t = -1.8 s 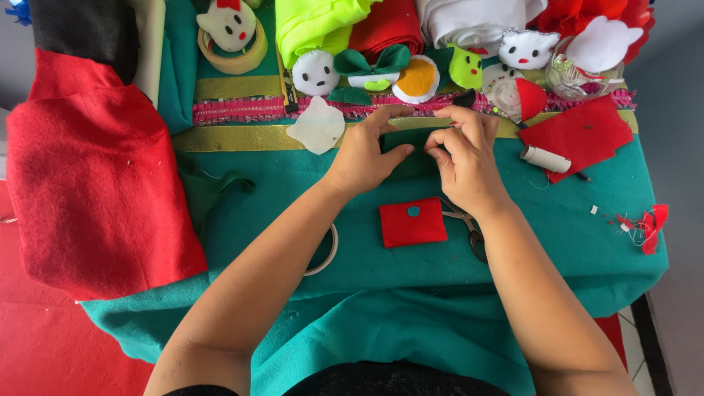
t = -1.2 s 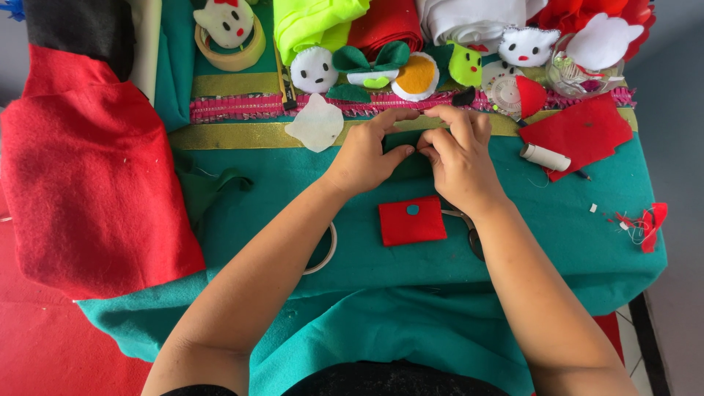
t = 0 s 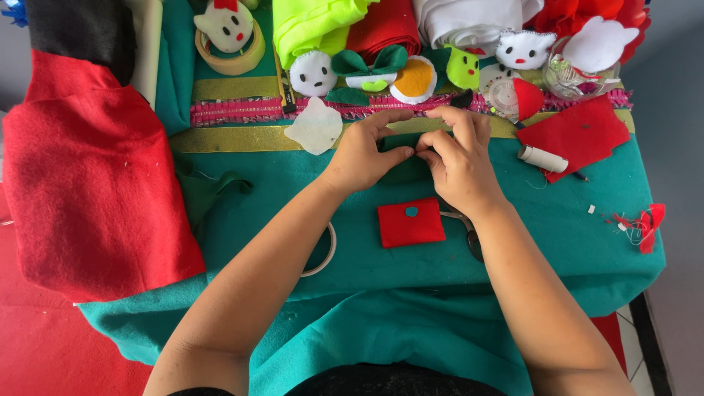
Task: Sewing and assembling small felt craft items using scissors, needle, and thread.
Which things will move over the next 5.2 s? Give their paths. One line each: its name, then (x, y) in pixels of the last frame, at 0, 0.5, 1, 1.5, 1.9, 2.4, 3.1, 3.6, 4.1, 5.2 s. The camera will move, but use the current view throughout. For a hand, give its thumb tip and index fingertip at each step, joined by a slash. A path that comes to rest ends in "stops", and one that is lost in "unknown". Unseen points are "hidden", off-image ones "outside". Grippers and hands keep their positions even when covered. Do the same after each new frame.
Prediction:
dark green felt pouch: (407, 158) (406, 157) (408, 153) (408, 153) (404, 138) (407, 150) (408, 154) (411, 152) stops
left hand: (410, 146)/(413, 105) (406, 148)/(407, 106) (408, 145)/(405, 99) (407, 143)/(405, 100) (398, 132)/(392, 94) (409, 144)/(409, 102) (409, 143)/(412, 103) (413, 145)/(409, 93) (414, 142)/(409, 95) (405, 141)/(399, 102)
right hand: (417, 147)/(425, 149) (421, 144)/(425, 145) (422, 147)/(429, 146) (421, 142)/(429, 147) (452, 136)/(459, 140) (419, 145)/(425, 148) (419, 144)/(428, 149) (423, 140)/(427, 145) (422, 138)/(425, 144) (563, 106)/(574, 98)

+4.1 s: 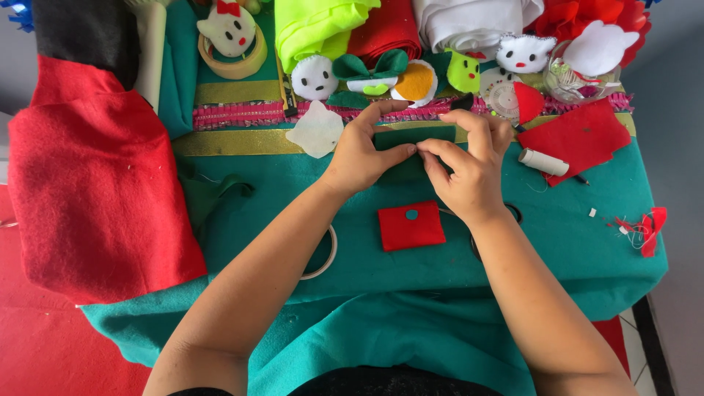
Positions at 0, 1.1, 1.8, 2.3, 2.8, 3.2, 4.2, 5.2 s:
dark green felt pouch: (410, 154) (411, 151) (408, 184) (382, 212) (378, 208) (363, 191) (212, 155) (302, 168)
left hand: (416, 146)/(410, 99) (406, 144)/(400, 106) (398, 179)/(392, 118) (374, 208)/(370, 157) (365, 207)/(362, 163) (356, 189)/(340, 161) (201, 155)/(170, 135) (294, 163)/(266, 141)
right hand: (423, 141)/(426, 147) (564, 110)/(575, 102) (572, 183)/(572, 178) (477, 192)/(471, 192) (474, 191)/(474, 191) (566, 192)/(567, 190) (502, 200)/(502, 197) (474, 194)/(477, 199)

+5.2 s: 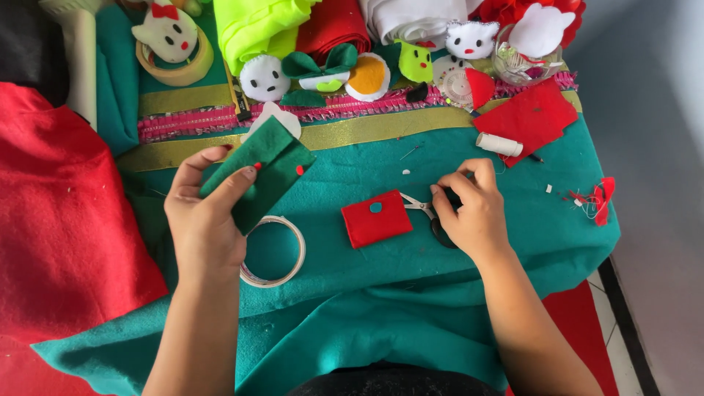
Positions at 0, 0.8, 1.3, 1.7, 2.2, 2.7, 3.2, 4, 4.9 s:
dark green felt pouch: (260, 174) (278, 171) stops
red felt pouch with teal buttons: (376, 219) (376, 219) (376, 219) (376, 219) (376, 219) (383, 202) (367, 221) stops
flat red felt offcut: (528, 119) (528, 119) (528, 119) (528, 119) (528, 119) (528, 119) (528, 119) (528, 119) (538, 90)
white thread spool: (499, 144) (499, 144) (499, 144) (499, 144) (499, 144) (499, 144) (499, 144) (499, 144) (488, 125)
left hand: (250, 169)/(219, 149) (272, 170)/(243, 152) (273, 170)/(244, 150) (272, 173)/(239, 152) (275, 173)/(239, 151) (272, 172)/(232, 144) stops
right hand: (439, 183)/(441, 188) (645, 147)/(645, 138) (640, 188)/(615, 161) (625, 196)/(624, 199) (608, 191)/(625, 195) (415, 204)/(403, 195) (379, 253)/(379, 221) (562, 134)/(556, 127) (592, 83)/(591, 79)

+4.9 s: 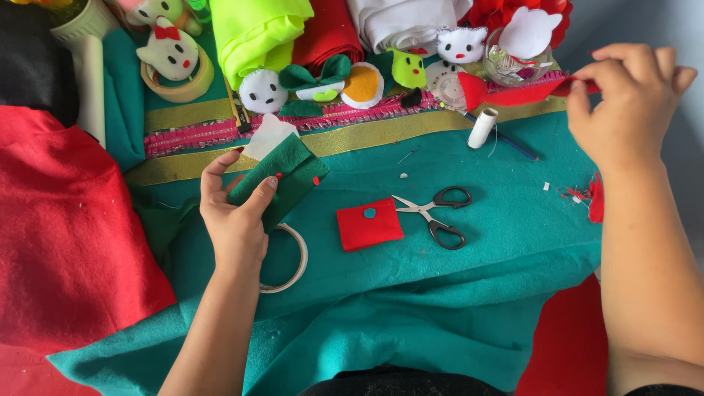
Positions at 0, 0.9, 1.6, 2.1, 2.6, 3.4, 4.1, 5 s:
dark green felt pouch: (280, 181) (280, 182) (276, 182) (278, 181) (277, 176) (66, 184) (71, 183) (79, 186)
red felt pouch with teal buttons: (370, 224) (370, 224) (370, 224) (370, 224) (370, 224) (386, 214) (406, 190) (439, 170)
flat red felt offcut: (528, 91) (529, 119) stops
white thread spool: (482, 128) (472, 119) (471, 117) (603, 57) (523, 115) stops
left hand: (275, 179)/(238, 156) (274, 181)/(236, 158) (271, 181)/(233, 157) (273, 179)/(237, 159) (270, 174)/(238, 151) (52, 189)/(7, 190) (55, 189)/(14, 188) (65, 188)/(25, 192)
right hand: (582, 82)/(581, 79) (551, 140)/(547, 142) (468, 147)/(461, 128) (586, 85)/(584, 84) (561, 125)/(562, 125) (396, 214)/(407, 197) (431, 198)/(447, 190) (473, 167)/(478, 156)

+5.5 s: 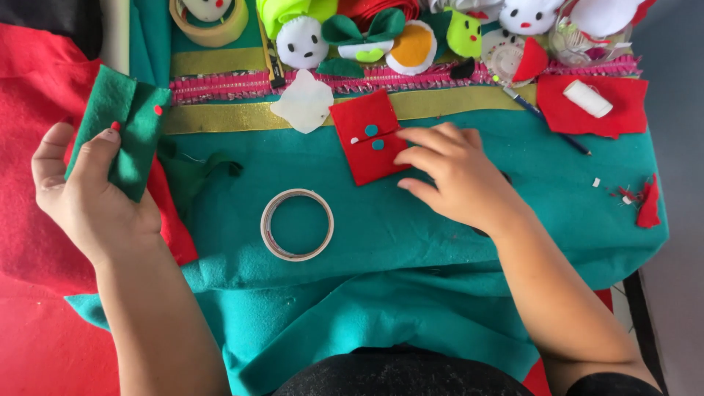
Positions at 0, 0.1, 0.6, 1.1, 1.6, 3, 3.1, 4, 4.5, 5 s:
dark green felt pouch: (119, 131) (126, 131) (164, 123) (173, 123) (353, 172) (407, 223) stops
thin white thread: hidden hidden (426, 274) (426, 274) hidden (434, 274) (433, 268) (421, 273) (469, 304) (458, 288)
left hand: (108, 133)/(66, 128) (114, 133)/(75, 128) (154, 123)/(111, 115) (163, 121)/(123, 113) (346, 172)/(317, 141) (431, 271)/(427, 289) (425, 265)/(427, 286) (417, 245)/(432, 269) (466, 312)/(479, 267) (459, 294)/(460, 293)
right hand: (402, 187)/(397, 163) (416, 190)/(415, 177) (431, 347)/(457, 334) (466, 352)/(456, 353) (424, 272)/(428, 272) (441, 271)/(446, 267) (447, 271)/(448, 261) (433, 287)/(415, 287) (483, 303)/(482, 308) (473, 291)/(472, 288)

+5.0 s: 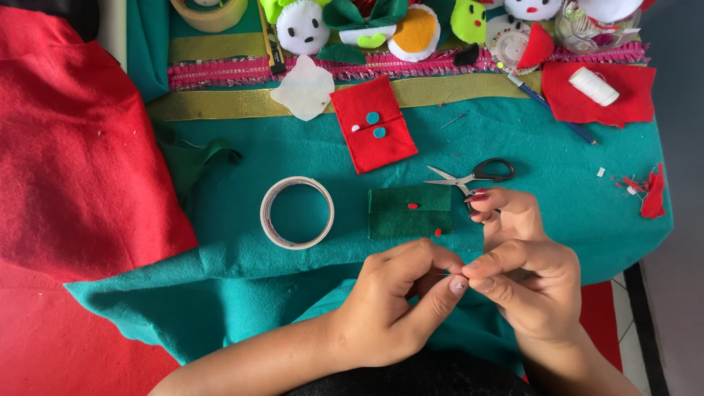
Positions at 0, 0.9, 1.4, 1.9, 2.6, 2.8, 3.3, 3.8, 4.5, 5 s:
thin white thread: (461, 276) (469, 256) (462, 257) (471, 258) (470, 272) (469, 272) (463, 267) (461, 288) (463, 293) hidden
left hand: (461, 281)/(463, 281) (444, 271)/(436, 251) (466, 278)/(483, 256) (467, 259)/(475, 252) (465, 280)/(471, 278) (464, 278)/(470, 278) (461, 274)/(463, 271) (452, 291)/(445, 303) (454, 302)/(448, 314) (465, 298)/(453, 310)
right hand: (476, 279)/(475, 276) (479, 264)/(477, 258) (483, 269)/(481, 270) (486, 270)/(484, 268) (482, 292)/(490, 271) (471, 293)/(486, 272) (474, 271)/(478, 276) (476, 302)/(473, 286) (477, 291)/(479, 300) (484, 304)/(475, 292)

